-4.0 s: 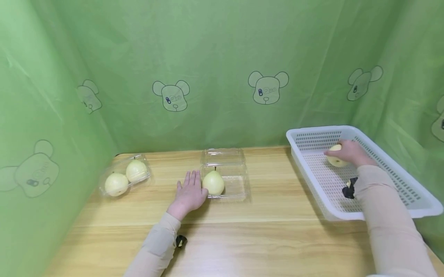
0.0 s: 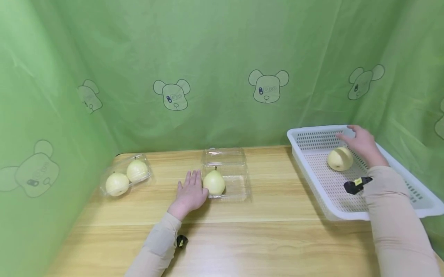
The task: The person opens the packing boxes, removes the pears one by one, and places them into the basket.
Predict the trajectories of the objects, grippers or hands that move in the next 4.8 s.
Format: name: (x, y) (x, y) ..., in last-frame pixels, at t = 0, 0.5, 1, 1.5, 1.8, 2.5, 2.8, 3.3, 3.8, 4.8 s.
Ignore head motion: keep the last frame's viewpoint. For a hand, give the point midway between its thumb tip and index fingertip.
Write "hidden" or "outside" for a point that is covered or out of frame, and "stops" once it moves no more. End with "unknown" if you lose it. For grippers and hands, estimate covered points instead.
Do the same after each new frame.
right hand: (353, 128) (353, 121) (350, 114) (341, 113) (332, 112) (308, 118) (296, 124) (276, 135) (255, 148) (228, 170)

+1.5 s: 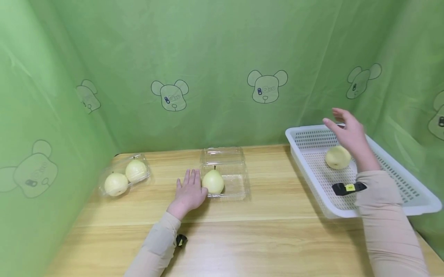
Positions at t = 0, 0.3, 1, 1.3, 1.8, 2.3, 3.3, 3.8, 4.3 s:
right hand: (339, 113) (331, 112) (307, 118) (295, 125) (276, 136) (254, 149) (228, 171) (225, 175) (220, 176)

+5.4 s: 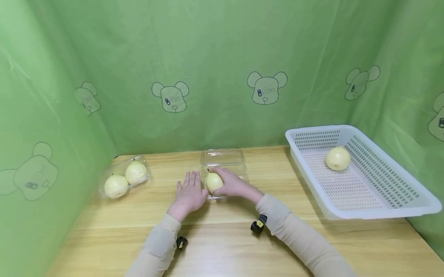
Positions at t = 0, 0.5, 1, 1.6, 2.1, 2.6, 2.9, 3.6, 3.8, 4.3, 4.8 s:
yellow pear: (215, 183) (216, 183) (220, 178) (229, 172) (235, 168) (243, 163) (247, 159) (261, 151) (265, 147) (279, 140) (292, 138)
right hand: (222, 181) (224, 180) (227, 175) (236, 171) (242, 166) (250, 161) (256, 158) (269, 149) (274, 146) (288, 139) (299, 137)

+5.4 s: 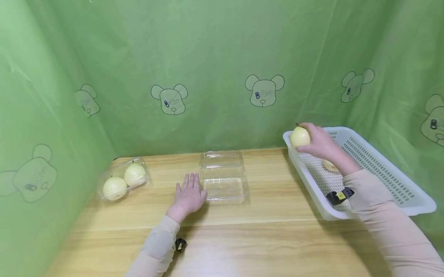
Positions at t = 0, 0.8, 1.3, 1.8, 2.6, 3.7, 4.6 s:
yellow pear: (300, 138) (305, 142) (305, 148) (307, 153) (308, 156) (308, 157) (312, 159)
right hand: (307, 136) (313, 140) (312, 146) (313, 150) (314, 153) (315, 152) (320, 149)

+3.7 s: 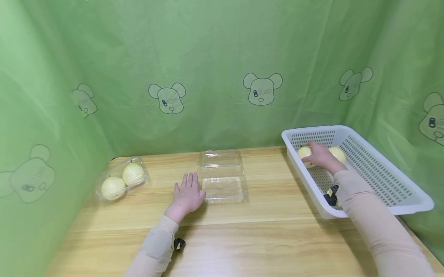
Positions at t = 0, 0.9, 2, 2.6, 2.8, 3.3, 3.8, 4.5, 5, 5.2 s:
right hand: (314, 151) (319, 148) (321, 141) (321, 135) (322, 133) (321, 128) (313, 129) (289, 142) (272, 164) (267, 172)

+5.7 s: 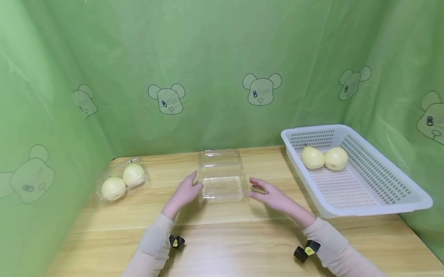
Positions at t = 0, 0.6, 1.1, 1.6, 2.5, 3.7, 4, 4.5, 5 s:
clear plastic clamshell box: (222, 176) (227, 177) (236, 176) (249, 174) (263, 171) stops
left hand: (210, 176) (215, 176) (225, 177) (238, 174) (251, 170) (190, 170) (178, 166) (149, 160) (128, 162)
right hand: (260, 184) (264, 188) (274, 187) (288, 186) (304, 185) (276, 204) (261, 205) (246, 204) (225, 200)

